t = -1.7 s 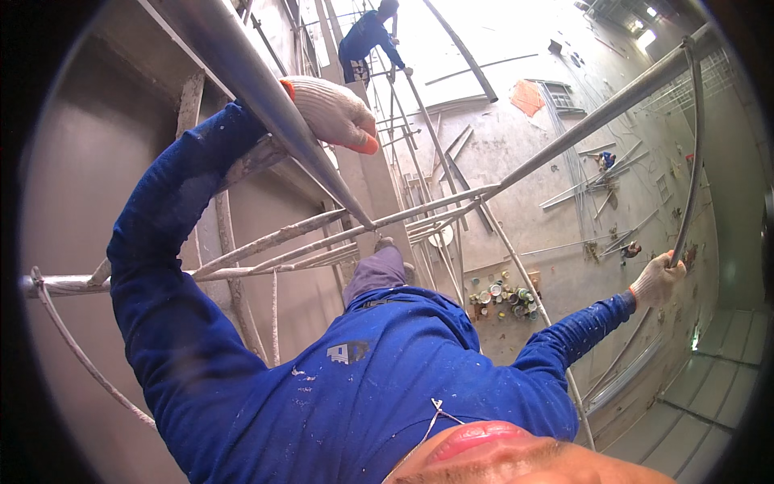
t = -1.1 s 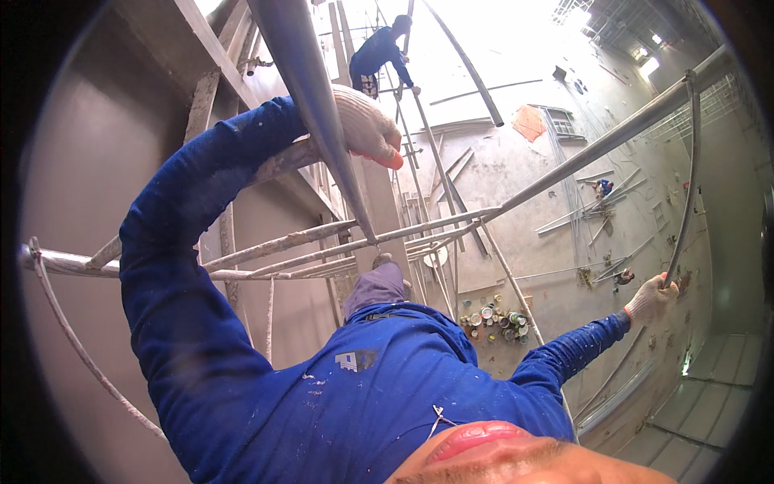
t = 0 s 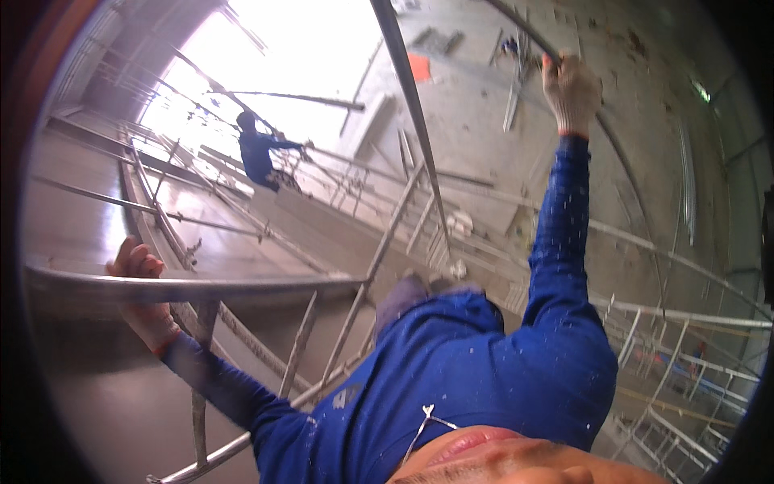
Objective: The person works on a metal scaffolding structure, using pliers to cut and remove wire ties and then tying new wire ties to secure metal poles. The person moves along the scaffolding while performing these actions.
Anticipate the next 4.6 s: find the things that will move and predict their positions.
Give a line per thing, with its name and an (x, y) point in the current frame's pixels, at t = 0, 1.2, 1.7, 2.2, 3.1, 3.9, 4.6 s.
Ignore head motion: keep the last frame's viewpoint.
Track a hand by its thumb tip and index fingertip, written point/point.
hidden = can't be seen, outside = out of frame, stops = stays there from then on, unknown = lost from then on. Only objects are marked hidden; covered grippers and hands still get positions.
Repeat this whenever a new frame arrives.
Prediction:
yellow-handled cutting pliers: hidden hidden hidden hidden outside outside (370, 418)
left hand: (120, 262)/(133, 237) (227, 314)/(188, 315) (366, 251)/(361, 248) (377, 284)/(378, 285) (440, 401)/(443, 402) (403, 482)/outside (386, 431)/(367, 434)

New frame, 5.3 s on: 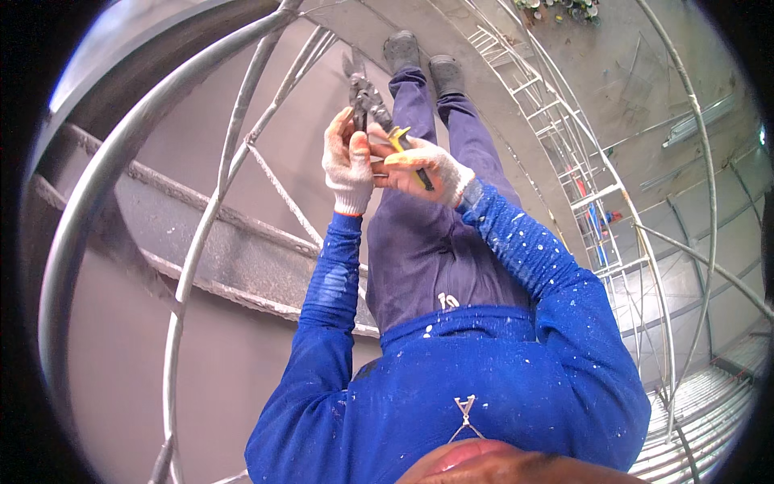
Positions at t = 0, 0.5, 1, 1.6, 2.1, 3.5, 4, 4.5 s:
yellow-handled cutting pliers: (380, 119) (335, 98) (325, 81) (301, 58) (306, 58) (311, 52) (353, 53) (367, 46)
left hand: (363, 134)/(348, 113) (315, 85)/(324, 79) (306, 60)/(319, 57) (311, 57)/(313, 63) (320, 62)/(328, 73) (317, 44)/(340, 55) (313, 37)/(347, 36) (340, 54)/(341, 70)
right hand: (393, 142)/(369, 140) (353, 140)/(348, 123) (342, 119)/(342, 98) (316, 115)/(326, 102) (331, 124)/(335, 117) (359, 105)/(364, 102) (382, 81)/(390, 71) (389, 61)/(396, 52)

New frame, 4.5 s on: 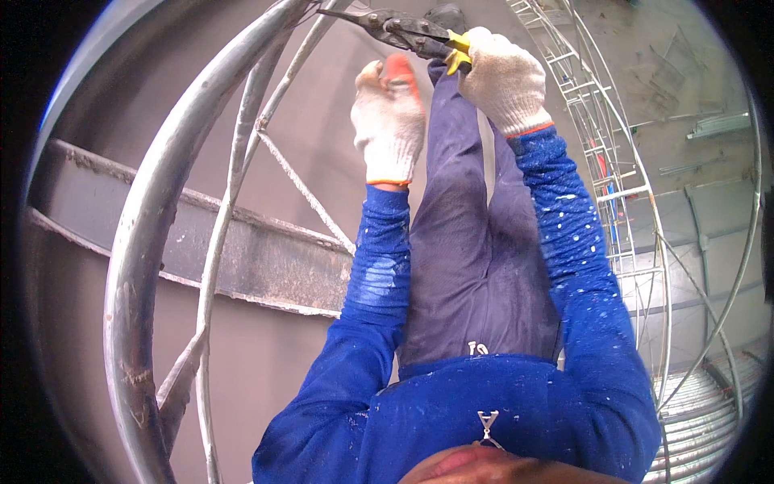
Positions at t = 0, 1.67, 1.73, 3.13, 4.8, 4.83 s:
yellow-handled cutting pliers: (423, 39) (508, 117) (482, 106) (313, 53) (369, 95) (369, 90)
left hand: (395, 61)/(388, 73) (343, 55)/(364, 51) (343, 48)/(350, 45) (338, 47)/(314, 41) (323, 52)/(351, 47) (323, 50)/(353, 44)
right hand: (453, 68)/(465, 58) (535, 124)/(537, 109) (480, 152)/(474, 131) (309, 149)/(305, 145) (386, 147)/(400, 131) (385, 146)/(400, 129)

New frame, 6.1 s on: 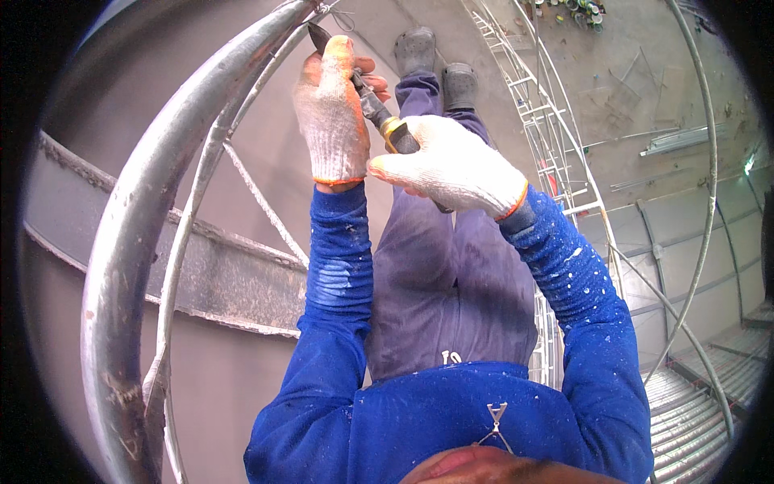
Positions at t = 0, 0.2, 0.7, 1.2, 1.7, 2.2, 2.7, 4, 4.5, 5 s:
yellow-handled cutting pliers: (374, 109) (374, 104) (413, 47) (402, 45) (399, 60) (387, 103) (401, 72) (333, 64) (321, 84) (425, 119)
thin metal wire tie: (324, 10) (324, 10) (324, 10) (324, 10) (324, 10) (324, 10) (324, 10) (324, 10) (324, 10) (305, 14)
left hand: (336, 45)/(352, 44) (339, 39)/(353, 42) outside/(374, 13) (369, 9)/(383, 12) (354, 17)/(364, 28) (370, 50)/(374, 50) (363, 21)/(372, 31) (362, 64)/(351, 76) (348, 89)/(335, 100) (294, 26)/(300, 29)
right hand: (378, 169)/(403, 167) (371, 164)/(402, 163) (412, 60)/(435, 101) (399, 54)/(406, 93) (381, 117)/(411, 133) (400, 159)/(424, 166) (397, 120)/(417, 132) (360, 145)/(361, 136) (339, 174)/(343, 165) (404, 155)/(408, 160)

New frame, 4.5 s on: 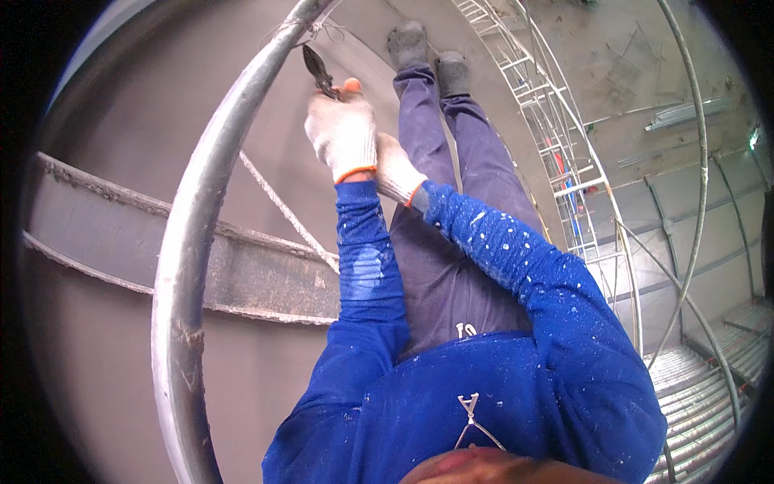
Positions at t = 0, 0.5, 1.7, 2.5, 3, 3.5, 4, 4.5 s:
yellow-handled cutting pliers: (324, 82) (424, 108) (429, 99) (453, 100) (485, 115) (501, 122) (470, 98) (309, 159)
thin metal wire tie: (305, 25) (306, 21) (301, 22) (249, 54) (323, 93) (354, 47) hidden hidden
left hand: (351, 86)/(340, 96) (296, 33)/(301, 34) (164, 88)/(197, 62) (379, 28)/(368, 28) (398, 46)/(390, 47) (418, 84)/(419, 71) (321, 200)/(308, 195) (254, 296)/(239, 314)
right hand: (348, 165)/(351, 156) (408, 142)/(412, 147) (415, 134)/(418, 125) (439, 131)/(436, 125) (469, 141)/(468, 136) (490, 139)/(484, 129) (482, 135)/(481, 127) (335, 173)/(335, 170)

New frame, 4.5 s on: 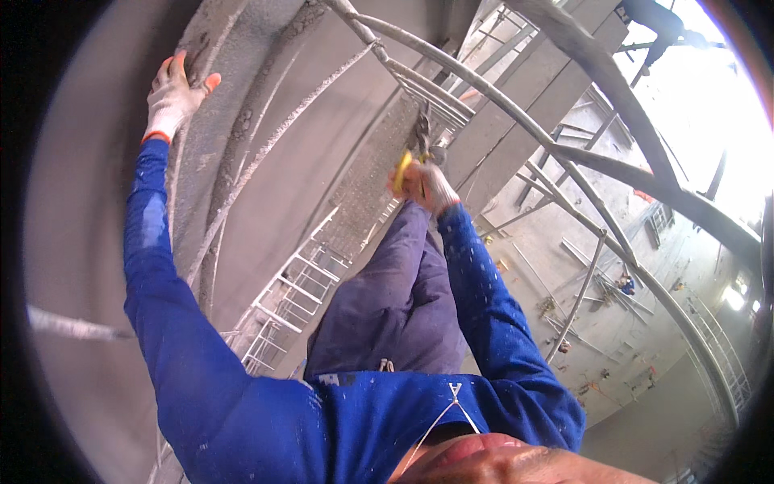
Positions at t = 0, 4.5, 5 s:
yellow-handled cutting pliers: (418, 145) (383, 76) (374, 74)
right hand: (410, 172)/(402, 168) (379, 97)/(385, 99) (369, 94)/(370, 100)

